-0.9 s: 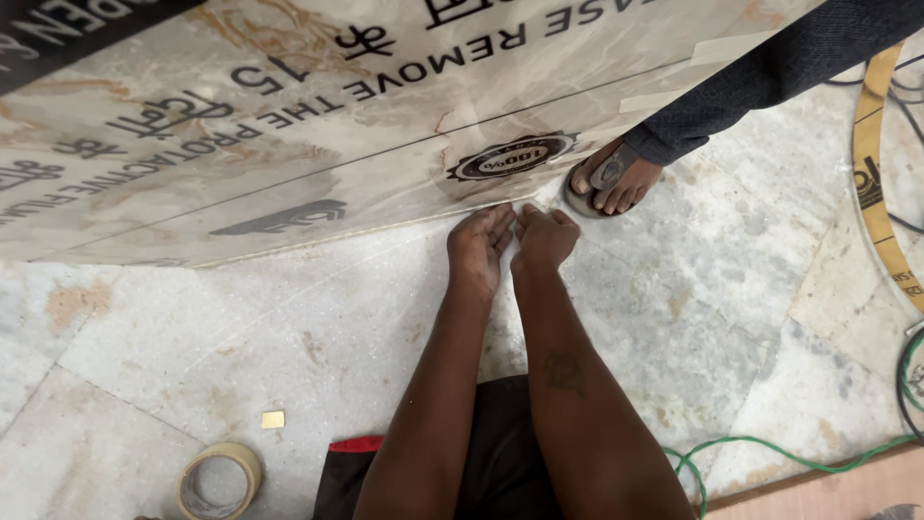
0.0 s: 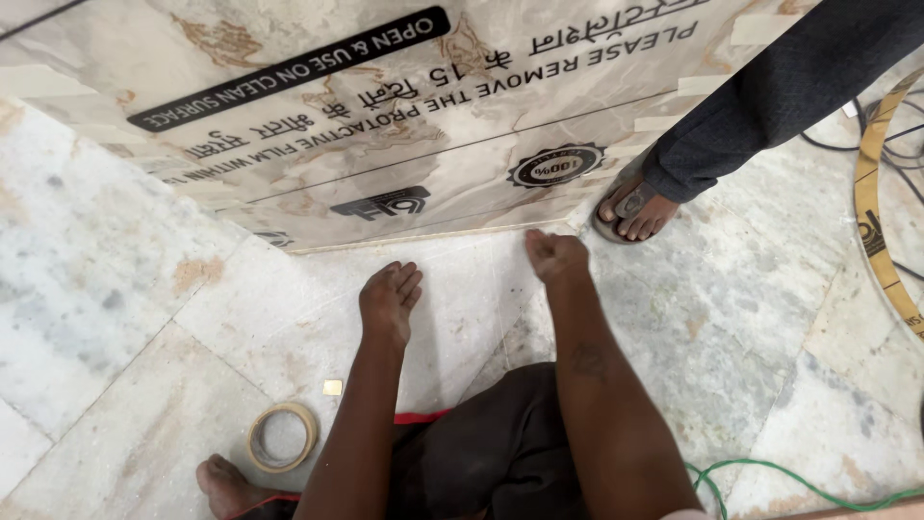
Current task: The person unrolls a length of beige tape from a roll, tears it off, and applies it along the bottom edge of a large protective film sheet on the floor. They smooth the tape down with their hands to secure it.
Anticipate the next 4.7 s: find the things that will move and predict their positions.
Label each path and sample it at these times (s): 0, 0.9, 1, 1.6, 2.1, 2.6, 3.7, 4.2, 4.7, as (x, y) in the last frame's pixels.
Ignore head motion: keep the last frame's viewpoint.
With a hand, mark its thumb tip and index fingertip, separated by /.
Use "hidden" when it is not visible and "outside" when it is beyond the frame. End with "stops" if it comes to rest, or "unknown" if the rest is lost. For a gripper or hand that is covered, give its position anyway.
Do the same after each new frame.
left hand: (394, 273)/(401, 265) (409, 235)/(410, 230) (405, 234)/(400, 230) (399, 234)/(403, 230) (385, 221)/(421, 222) (348, 241)/(388, 236) (301, 229)/(337, 219) (180, 152)/(222, 123) unknown
right hand: (554, 238)/(546, 232) (512, 223)/(499, 219) (509, 222)/(499, 213) (504, 220)/(498, 213) (468, 234)/(463, 223) (430, 244)/(425, 232) (386, 235)/(379, 229) (281, 120)/(278, 121) outside

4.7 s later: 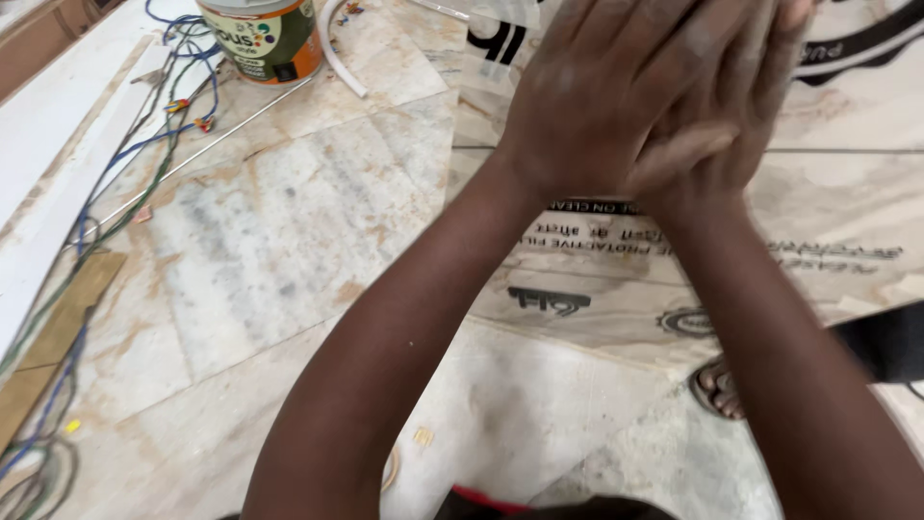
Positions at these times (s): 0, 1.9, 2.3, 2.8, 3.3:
right hand: (625, 69)/outside (656, 263)/(675, 224) (671, 261)/(693, 215) (846, 169)/(921, 106) (764, 248)/(811, 205)

